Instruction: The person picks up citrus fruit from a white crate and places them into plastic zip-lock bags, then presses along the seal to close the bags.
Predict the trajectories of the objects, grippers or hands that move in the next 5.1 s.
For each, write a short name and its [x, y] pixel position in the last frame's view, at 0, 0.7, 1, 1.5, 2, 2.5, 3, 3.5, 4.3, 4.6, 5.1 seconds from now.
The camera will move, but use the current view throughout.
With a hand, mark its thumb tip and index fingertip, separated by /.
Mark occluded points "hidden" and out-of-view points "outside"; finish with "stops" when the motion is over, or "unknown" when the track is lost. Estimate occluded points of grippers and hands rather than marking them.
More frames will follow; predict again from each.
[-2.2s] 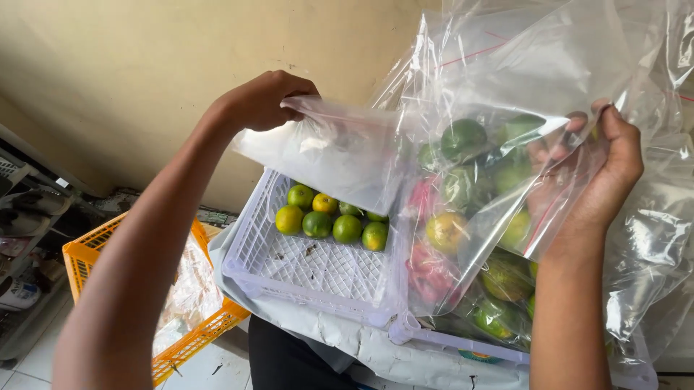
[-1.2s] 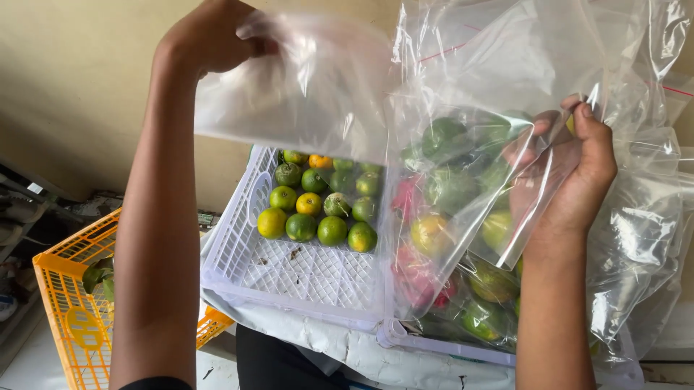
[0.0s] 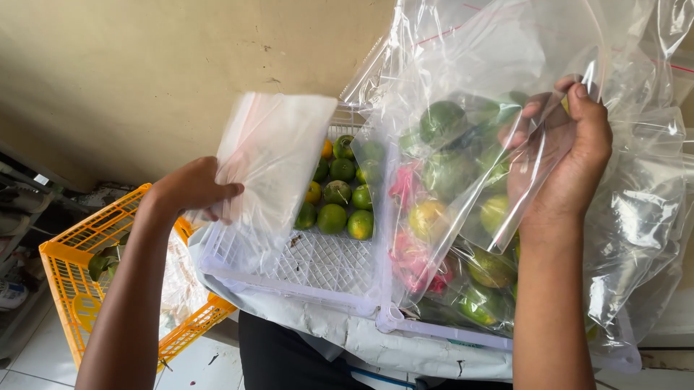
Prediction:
stack of empty zip-lock bags: [271, 168] [272, 182] [251, 173] stops
single clear zip-lock bag: [488, 141] [476, 144] [453, 137] [387, 158] [341, 168] [334, 188] [352, 188] [347, 199] [324, 185] [329, 189] [341, 199]
left hand: [242, 189]/[216, 190] [268, 178]/[228, 151] [351, 152]/[347, 131] [312, 187]/[309, 158] [294, 84]/[303, 113] [331, 122]/[330, 128] [336, 114]/[347, 141] [334, 140]/[335, 147] [290, 117]/[308, 128] [292, 101]/[298, 138] [335, 158]/[333, 171]
right hand: [572, 94]/[561, 90] [558, 91]/[532, 95] [523, 100]/[479, 100] [426, 137]/[423, 126] [355, 121]/[355, 108] [338, 142]/[336, 135] [341, 150]/[345, 119] [358, 167]/[337, 162] [327, 185]/[325, 161] [325, 164]/[324, 161] [324, 171]/[327, 169]

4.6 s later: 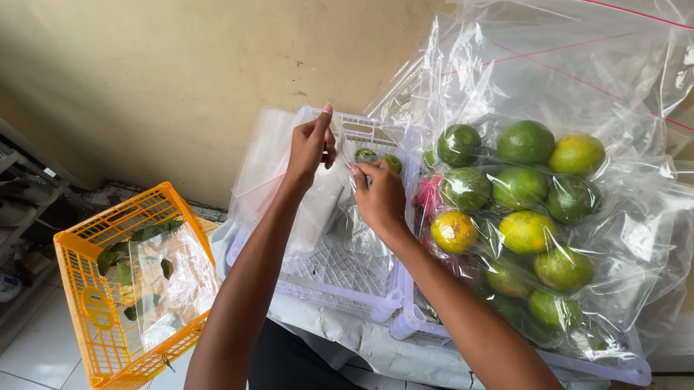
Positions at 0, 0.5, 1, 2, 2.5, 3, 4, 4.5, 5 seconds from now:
single clear zip-lock bag: [356, 195] [367, 205] [368, 202] [363, 197] stops
left hand: [331, 111]/[332, 145] [367, 165]/[362, 178] [365, 160]/[367, 178] [368, 153]/[369, 159] [369, 154]/[367, 156] [373, 157]/[372, 156] [367, 154]/[368, 150] stops
right hand: [353, 171]/[352, 169] [354, 177]/[355, 176] [351, 177]/[361, 173] [359, 162]/[376, 148] [359, 174]/[373, 159] [363, 170]/[374, 158] [364, 162]/[372, 151] [369, 162]/[372, 152] [360, 162]/[368, 150]

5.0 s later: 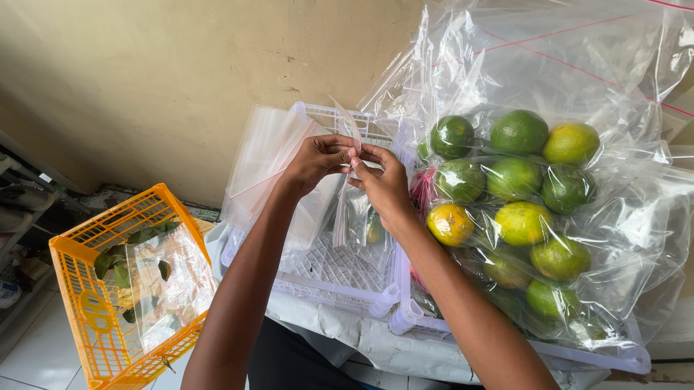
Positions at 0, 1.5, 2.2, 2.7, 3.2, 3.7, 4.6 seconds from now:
single clear zip-lock bag: [356, 193] [358, 208] stops
left hand: [357, 152]/[358, 145] [350, 142]/[350, 149] [342, 140]/[342, 139] [339, 134]/[338, 132] [358, 150]/[360, 135] [360, 148]/[372, 138] [362, 148]/[368, 145]
right hand: [354, 158]/[362, 145] [357, 176]/[354, 176] [345, 188]/[343, 186] [350, 179]/[354, 184] [360, 166]/[366, 151] [370, 160]/[362, 159] [375, 159]/[374, 159]

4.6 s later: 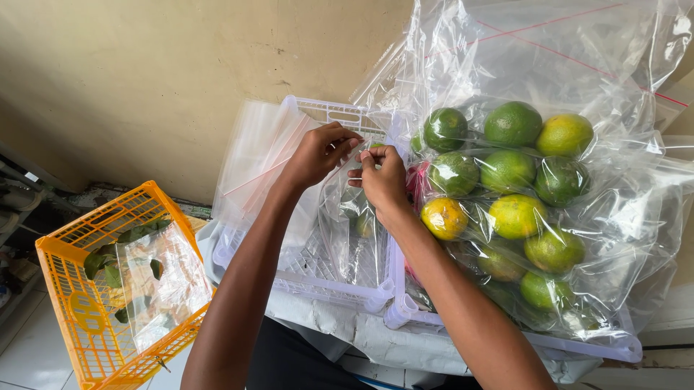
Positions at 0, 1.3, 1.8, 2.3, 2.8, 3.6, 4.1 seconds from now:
left hand: [354, 142]/[360, 139] [358, 154]/[351, 163] [352, 146]/[349, 163] [354, 137]/[354, 154] [357, 144]/[359, 161] [353, 142]/[347, 155] [348, 152]/[350, 144]
right hand: [367, 153]/[367, 153] [356, 143]/[360, 159] [359, 146]/[351, 165] [359, 140]/[358, 159] [362, 147]/[362, 161] [362, 145]/[356, 166] [353, 157]/[353, 175]

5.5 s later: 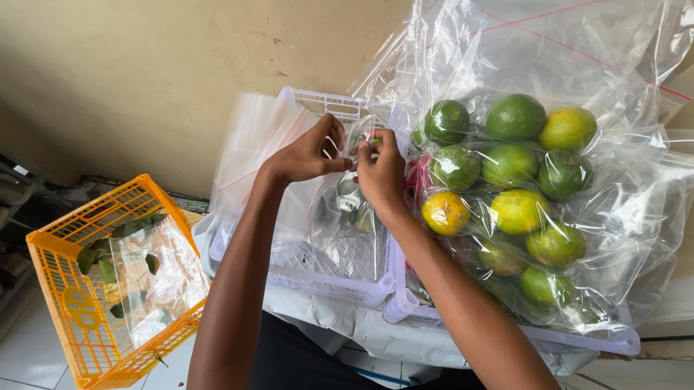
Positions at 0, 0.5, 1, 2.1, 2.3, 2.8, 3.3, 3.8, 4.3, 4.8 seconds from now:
single clear zip-lock bag: [347, 197] [351, 190] [351, 188] [328, 180] [326, 179] [337, 184] [344, 178] [336, 169] [334, 155] [344, 156]
left hand: [349, 164]/[345, 141] [345, 152]/[333, 162] [336, 145]/[331, 156] [301, 127]/[302, 130] [315, 127]/[315, 131] [331, 144]/[325, 149] [333, 158]/[328, 168] [315, 148]/[316, 152] [292, 134]/[292, 136] [327, 140]/[325, 149]
right hand: [367, 146]/[368, 141] [361, 143]/[377, 120] [342, 159]/[341, 150] [343, 162]/[345, 166] [339, 151]/[345, 157] [333, 170]/[331, 162] [342, 166]/[339, 162] [337, 168]/[334, 167] [332, 174]/[332, 175] [329, 174]/[328, 159]

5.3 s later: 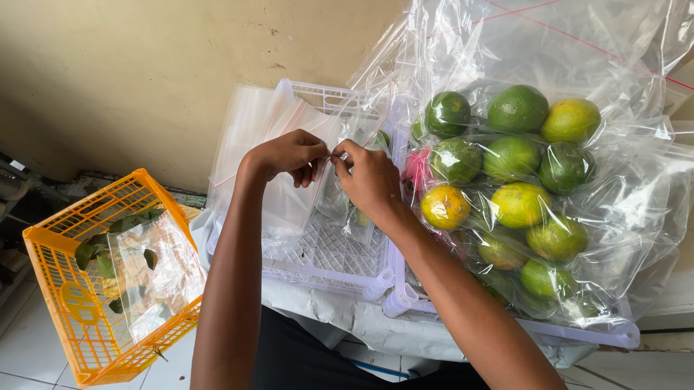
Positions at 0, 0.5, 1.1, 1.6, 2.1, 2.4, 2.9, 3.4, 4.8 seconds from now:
single clear zip-lock bag: [349, 146] [346, 136] [343, 133] [348, 137] [346, 133] [344, 132] [339, 131] [333, 129] [340, 129]
left hand: [330, 153]/[321, 170] [313, 139]/[313, 146] [299, 135]/[298, 135] [328, 160]/[318, 174] [323, 153]/[317, 165] [316, 150]/[313, 158] [306, 143]/[304, 148] [302, 129]/[284, 116] [305, 94]/[302, 108]
right hand: [339, 161]/[337, 158] [332, 168]/[331, 167] [326, 178]/[335, 178] [343, 164]/[339, 158] [334, 166]/[329, 161] [331, 171]/[330, 169] [330, 177]/[330, 175] [323, 177]/[327, 181] [364, 144]/[372, 132]

